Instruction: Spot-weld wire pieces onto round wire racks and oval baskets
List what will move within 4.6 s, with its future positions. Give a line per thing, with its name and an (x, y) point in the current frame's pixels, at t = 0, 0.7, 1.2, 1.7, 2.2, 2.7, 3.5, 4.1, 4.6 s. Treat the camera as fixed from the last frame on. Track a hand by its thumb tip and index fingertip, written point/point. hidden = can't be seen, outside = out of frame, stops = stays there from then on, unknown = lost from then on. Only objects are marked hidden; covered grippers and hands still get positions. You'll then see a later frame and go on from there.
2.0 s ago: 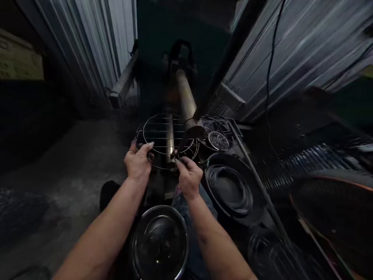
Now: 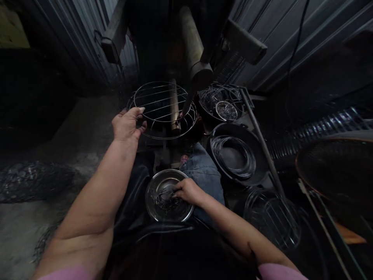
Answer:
round wire rack: (163, 110) (164, 110) (165, 105) (165, 104) (167, 102) (166, 102) (168, 103) stops
left hand: (143, 108)/(133, 110) (148, 113)/(137, 116) (151, 110)/(142, 113) (152, 109)/(142, 109) (154, 107)/(143, 107) (154, 107)/(143, 106) (155, 104)/(143, 107) (156, 105)/(144, 107) unknown
right hand: (175, 194)/(171, 194) (180, 158)/(176, 157) (176, 128)/(175, 128) (179, 126)/(178, 129) (179, 124)/(179, 127) (180, 123)/(180, 125) (180, 125)/(180, 125) (181, 124)/(181, 126) (164, 192)/(160, 187)

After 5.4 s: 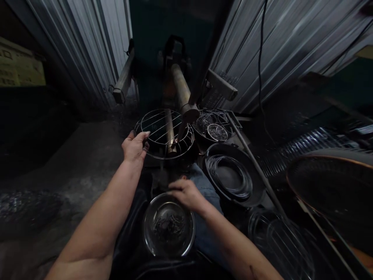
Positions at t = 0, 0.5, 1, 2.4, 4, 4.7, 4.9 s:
round wire rack: (164, 134) (163, 134) (163, 132) (166, 132) hidden (154, 140) (153, 138)
right hand: (170, 190)/(165, 190) (174, 155)/(172, 153) unknown

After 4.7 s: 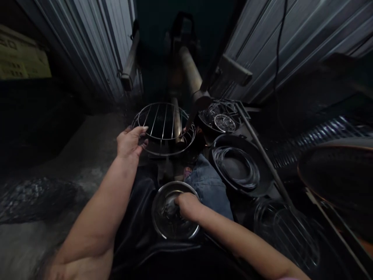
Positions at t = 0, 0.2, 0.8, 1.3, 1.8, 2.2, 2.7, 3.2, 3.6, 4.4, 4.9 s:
round wire rack: (163, 128) (162, 127) (170, 125) (171, 123) stops
short wire piece: hidden hidden (183, 145) (184, 140) (184, 136) (184, 135) (185, 139) (185, 140) (185, 136) hidden hidden
left hand: (147, 127)/(135, 127) (147, 128)/(136, 129) (157, 130)/(148, 128) (157, 126)/(148, 123) (157, 123)/(149, 122) (157, 121)/(150, 121) (158, 125)/(150, 122) (158, 124)/(150, 122) (157, 121)/(149, 122) (159, 122)/(150, 123) (157, 119)/(150, 121)
right hand: (182, 206)/(177, 206) (180, 187)/(174, 187) (185, 146)/(182, 146) (186, 141)/(184, 142) (185, 138)/(184, 138) (186, 136)/(184, 138) (185, 141)/(183, 143) (186, 141)/(184, 142) (186, 137)/(185, 138) (169, 204)/(168, 200) (181, 209)/(179, 206)

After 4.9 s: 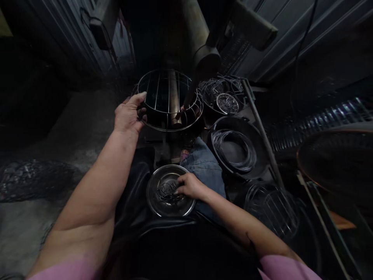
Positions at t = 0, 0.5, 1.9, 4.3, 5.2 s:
round wire rack: (168, 100) (166, 98) (169, 96) (160, 102) (159, 100)
left hand: (146, 94)/(139, 98) (146, 95)/(138, 99) (152, 99)/(142, 98) (141, 103)/(129, 103) (140, 104)/(131, 102)
right hand: (175, 193)/(174, 190) (215, 168)/(209, 167) (182, 120)/(181, 121) (178, 197)/(174, 194) (213, 183)/(209, 185)

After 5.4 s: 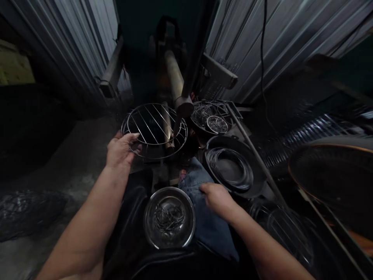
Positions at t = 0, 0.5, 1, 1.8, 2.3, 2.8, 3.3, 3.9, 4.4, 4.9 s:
round wire rack: (154, 131) (156, 129) (158, 127) (163, 125) (164, 126) (165, 129) (164, 128) (164, 129) (165, 127) (166, 125)
short wire piece: hidden (170, 152) (170, 146) (172, 142) hidden hidden hidden hidden hidden hidden
left hand: (138, 134)/(128, 133) (144, 137)/(134, 132) (146, 134)/(136, 130) (149, 129)/(141, 130) (150, 128)/(140, 128) (148, 127)/(139, 127) (147, 127)/(138, 128) (153, 134)/(142, 134) (155, 131)/(144, 130) (155, 129)/(145, 128)
right hand: (207, 194)/(199, 195) (171, 155)/(168, 155) (171, 148)/(169, 150) (173, 143)/(172, 145) (180, 150)/(178, 145) (163, 218)/(161, 215) (169, 213)/(160, 214) (172, 153)/(168, 153) (175, 148)/(173, 147) unknown

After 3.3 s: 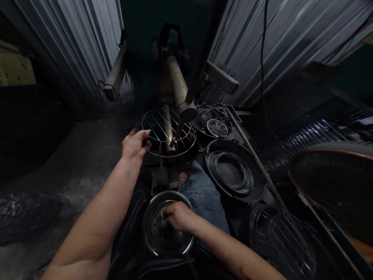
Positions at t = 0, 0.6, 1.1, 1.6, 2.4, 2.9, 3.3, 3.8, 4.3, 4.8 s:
short wire piece: hidden (172, 155) (175, 149) (175, 150) (176, 151) (177, 149) (176, 148) (175, 147) (176, 149) hidden
left hand: (150, 131)/(140, 132) (156, 139)/(145, 138) (158, 135)/(147, 134) (158, 133)/(147, 132) (158, 135)/(148, 134) (158, 135)/(148, 133) (157, 133)/(147, 133) (157, 132)/(147, 131) (158, 132)/(147, 134) (155, 137)/(143, 138)
right hand: (170, 219)/(161, 220) (175, 158)/(171, 158) (177, 152)/(175, 151) unknown

